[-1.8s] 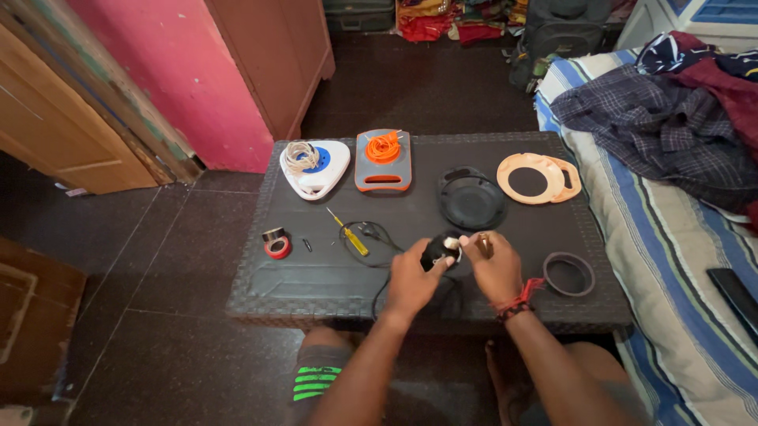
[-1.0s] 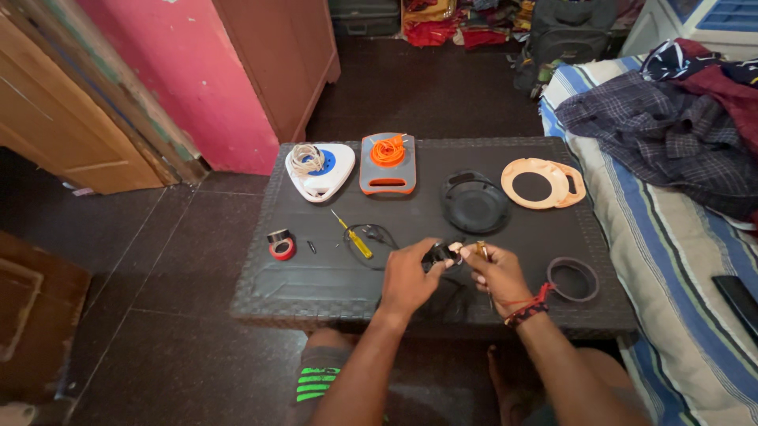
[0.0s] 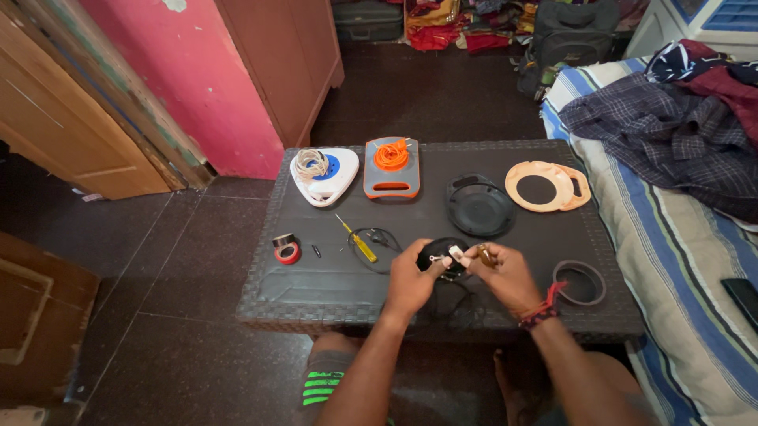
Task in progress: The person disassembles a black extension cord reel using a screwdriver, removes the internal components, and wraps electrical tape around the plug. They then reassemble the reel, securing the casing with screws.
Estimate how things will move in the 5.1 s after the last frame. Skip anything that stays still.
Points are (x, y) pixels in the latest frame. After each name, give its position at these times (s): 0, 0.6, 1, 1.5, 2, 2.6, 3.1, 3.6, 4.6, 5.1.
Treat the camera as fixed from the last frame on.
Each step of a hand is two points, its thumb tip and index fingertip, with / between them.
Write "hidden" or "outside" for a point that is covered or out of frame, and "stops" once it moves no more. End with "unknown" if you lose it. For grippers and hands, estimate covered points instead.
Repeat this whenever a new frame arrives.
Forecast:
black round socket hub: (443, 258) (440, 259) (433, 256) (430, 253) (425, 253) (420, 250) (408, 245) (383, 240) (426, 249) (428, 244)
amber tester screwdriver: (486, 256) (484, 257) (474, 254) (475, 247) (463, 253) (452, 266) (441, 262) (441, 271) (469, 256) (461, 256)
black power cord with plug: (384, 270) (384, 270) (384, 270) (384, 270) (384, 270) (384, 270) (384, 270) (413, 260) (435, 275) (450, 287)
left hand: (449, 261)/(442, 249) (436, 238)/(432, 235) (428, 235)/(422, 232) (428, 236)/(416, 232) (423, 245)/(410, 244) (423, 228)/(409, 235) (411, 222)/(398, 230) (379, 213)/(369, 228) (421, 229)/(419, 229) (425, 230)/(417, 229)
right hand: (465, 260)/(463, 256) (463, 257)/(465, 252) (455, 252)/(456, 245) (454, 246)/(454, 243) (447, 255)/(455, 249) (436, 268)/(434, 280) (426, 260)/(424, 270) (431, 267)/(426, 267) (450, 254)/(451, 248) (446, 251)/(447, 245)

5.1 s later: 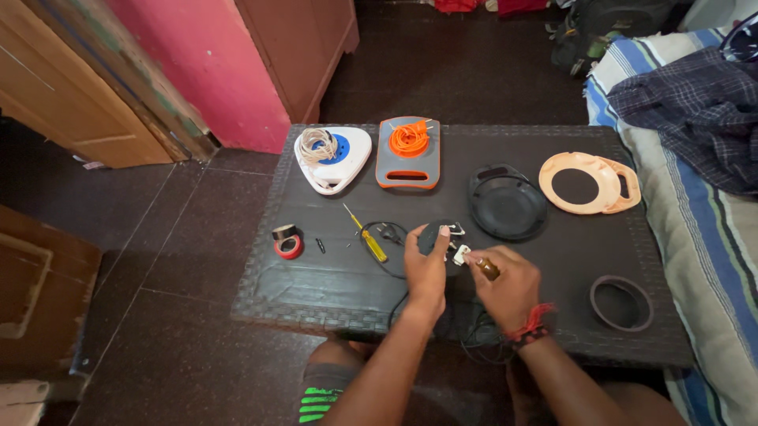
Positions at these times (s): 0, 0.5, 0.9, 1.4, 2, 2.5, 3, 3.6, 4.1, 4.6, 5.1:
black round socket hub: (448, 246) (448, 239) (431, 241) (446, 249) (466, 249) (479, 253) (484, 251) (507, 256) (537, 272) (524, 258) (501, 237)
amber tester screwdriver: (487, 267) (515, 256) (580, 242) (626, 246) (573, 249) (524, 253) (529, 251) (555, 260) (585, 297) (621, 338) (582, 270)
black power cord with plug: (474, 314) (480, 314) (413, 277) stops
left hand: (445, 230)/(435, 227) (450, 226)/(430, 214) (421, 223)/(422, 221) (440, 229)/(440, 225) (464, 240)/(460, 223) (475, 246)/(471, 222) (475, 244)/(469, 226) (503, 263)/(489, 230) (530, 278)/(523, 256) (518, 264)/(508, 246) (498, 248)/(490, 231)
right hand: (469, 260)/(470, 253) (499, 251)/(506, 243) (567, 246)/(559, 248) (605, 238)/(598, 244) (557, 244)/(552, 235) (505, 250)/(502, 246) (504, 245)/(503, 242) (533, 248)/(529, 249) (584, 294)/(573, 283) (632, 307)/(622, 294) (617, 261)/(601, 257)

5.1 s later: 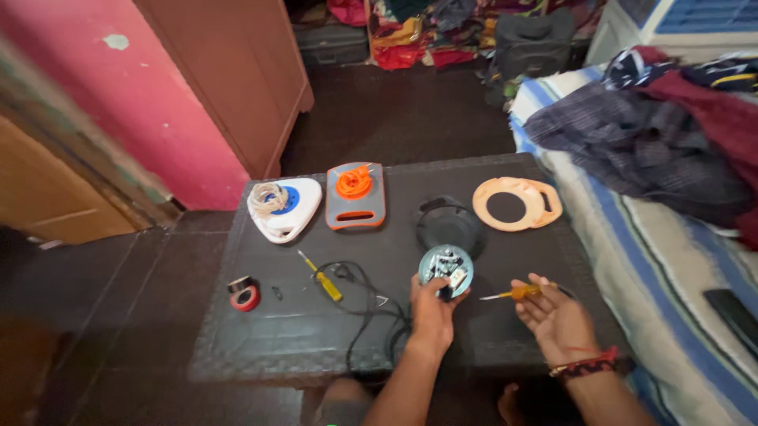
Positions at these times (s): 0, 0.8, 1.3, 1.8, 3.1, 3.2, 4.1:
black round socket hub: (445, 271) (419, 270) (428, 275) (438, 274) (458, 293) (459, 294) (453, 282)
dark plastic ring: (560, 301) (560, 301) (539, 303) (460, 261) (458, 280) (458, 282) (459, 271)
amber tester screwdriver: (519, 292) (572, 272) (534, 273) (487, 273) (474, 268) (469, 279) (479, 276)
left hand: (443, 281)/(436, 267) (424, 289)/(404, 262) (431, 284)/(417, 263) (440, 284)/(433, 268) (437, 276)/(446, 272) (439, 277)/(448, 271) (444, 276)/(447, 272)
right hand: (544, 280)/(533, 278) (571, 240)/(562, 248) (515, 320)/(541, 297) (459, 290)/(481, 247) (464, 314)/(461, 243) (461, 319)/(451, 253) (452, 295)/(468, 258)

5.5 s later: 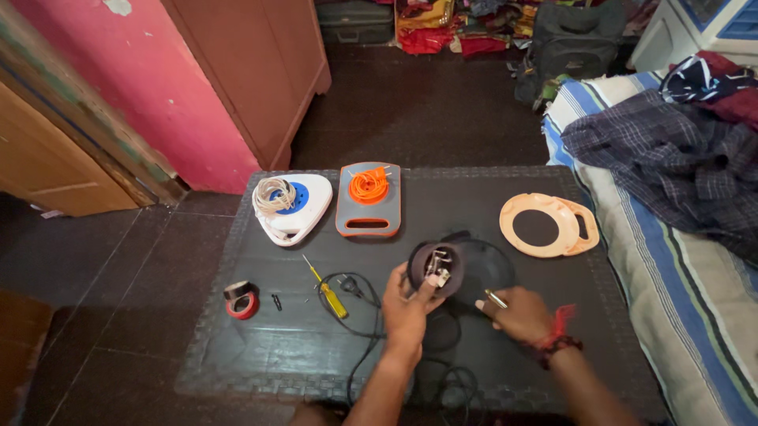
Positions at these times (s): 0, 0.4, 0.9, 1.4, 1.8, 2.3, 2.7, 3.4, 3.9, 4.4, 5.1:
black round socket hub: (435, 267) (492, 308) (486, 292) (487, 301) (487, 304) (488, 307) (488, 313) (489, 311) stops
dark plastic ring: (437, 269) (494, 324) hidden hidden hidden hidden hidden hidden hidden hidden hidden
black reel base casing: (477, 270) (480, 285) (477, 288) (487, 309) (488, 313) stops
peach reel cover with handle: (546, 225) (546, 225) (546, 225) (546, 225) (546, 225) (546, 225) (546, 225) (546, 225) (537, 235) (550, 223) (495, 316)
amber tester screwdriver: (496, 299) (541, 327) (525, 281) (514, 288) (514, 291) (517, 294) (519, 297) (561, 271) (545, 268) (599, 265) (597, 325)
left hand: (434, 278)/(420, 262) (482, 333)/(492, 302) (470, 328)/(454, 300) (461, 331)/(456, 327) (456, 332)/(451, 310) (453, 330)/(438, 299) (453, 329)/(437, 294) (471, 327)/(469, 291) (477, 336)/(477, 302) (481, 322)/(457, 274) (437, 308)/(427, 269)
right hand: (480, 305)/(489, 314) (519, 288)/(513, 316) (500, 290)/(512, 278) (498, 299)/(510, 281) (497, 305)/(511, 288) (500, 308)/(510, 292) (502, 314)/(514, 300) (540, 277)/(556, 250) (525, 276)/(543, 266) (574, 254)/(581, 260) (578, 317)/(582, 292)

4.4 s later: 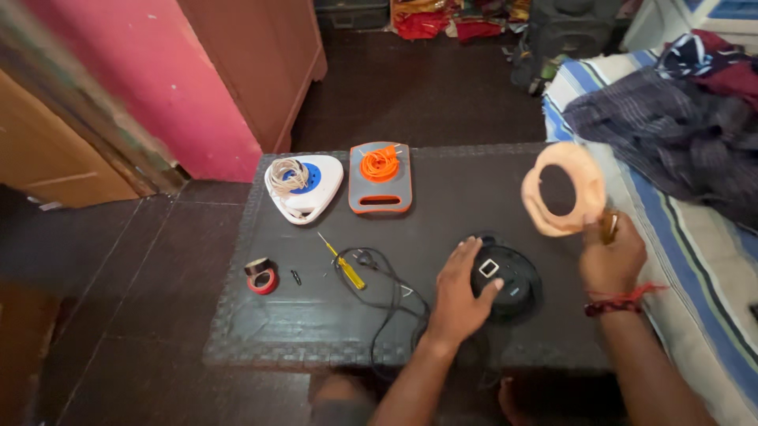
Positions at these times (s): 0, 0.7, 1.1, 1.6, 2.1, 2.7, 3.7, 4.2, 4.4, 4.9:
black reel base casing: (502, 280) (502, 280) (502, 280) (502, 280) hidden hidden hidden hidden hidden (497, 265)
peach reel cover with handle: (563, 189) (516, 275) (509, 296) (515, 259) (506, 269) (505, 273) (505, 273) (505, 273) (506, 273) (499, 261)
amber tester screwdriver: (609, 227) (610, 278) (555, 279) (557, 256) (542, 261) (539, 266) (539, 265) (540, 267) (540, 266) (544, 257)
left hand: (499, 283)/(476, 240) (459, 270)/(448, 236) (461, 251)/(461, 240) (470, 278)/(457, 257) (471, 267)/(465, 264) (478, 277)/(465, 259) (485, 281)/(461, 253) (484, 279)/(459, 252) (484, 278)/(461, 255) (472, 261)/(459, 244)
right hand: (585, 218)/(591, 223) (593, 272)/(595, 251) (526, 280)/(537, 260) (534, 252)/(549, 246) (521, 266)/(534, 256) (524, 267)/(536, 258) (522, 266)/(535, 257) (524, 267)/(535, 260) (521, 268)/(535, 261) (521, 259)/(524, 267)

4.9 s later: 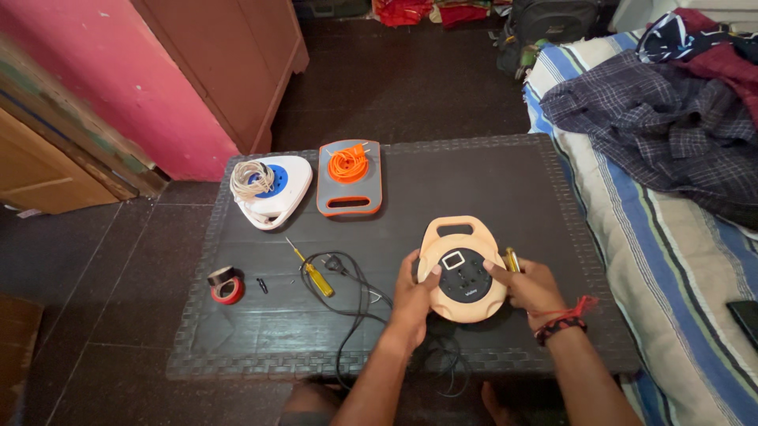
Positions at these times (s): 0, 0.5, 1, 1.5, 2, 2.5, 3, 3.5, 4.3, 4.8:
black round socket hub: (463, 275) (458, 274) (451, 268) stops
peach reel cover with handle: (462, 270) (456, 269) (449, 264) stops
amber tester screwdriver: (512, 262) (503, 262) (498, 263) (497, 256) (500, 260) (503, 259) (500, 254) (501, 256) (499, 257) (507, 259)
left hand: (437, 269)/(425, 251) (435, 262)/(433, 253) (428, 256)/(410, 240) (424, 256)/(410, 234) (421, 258)/(411, 237) (424, 260)/(420, 246) (420, 257)/(420, 248) (430, 263)/(411, 236) (424, 257)/(419, 246) (420, 259)/(425, 248)
right hand: (488, 264)/(492, 272) (489, 261)/(487, 271) (484, 261)/(477, 264) (484, 257)/(477, 247) (481, 258)/(482, 233) (486, 260)/(481, 244) (485, 255)/(480, 261) (483, 259)/(481, 247) (478, 258)/(477, 252) (484, 260)/(485, 264)

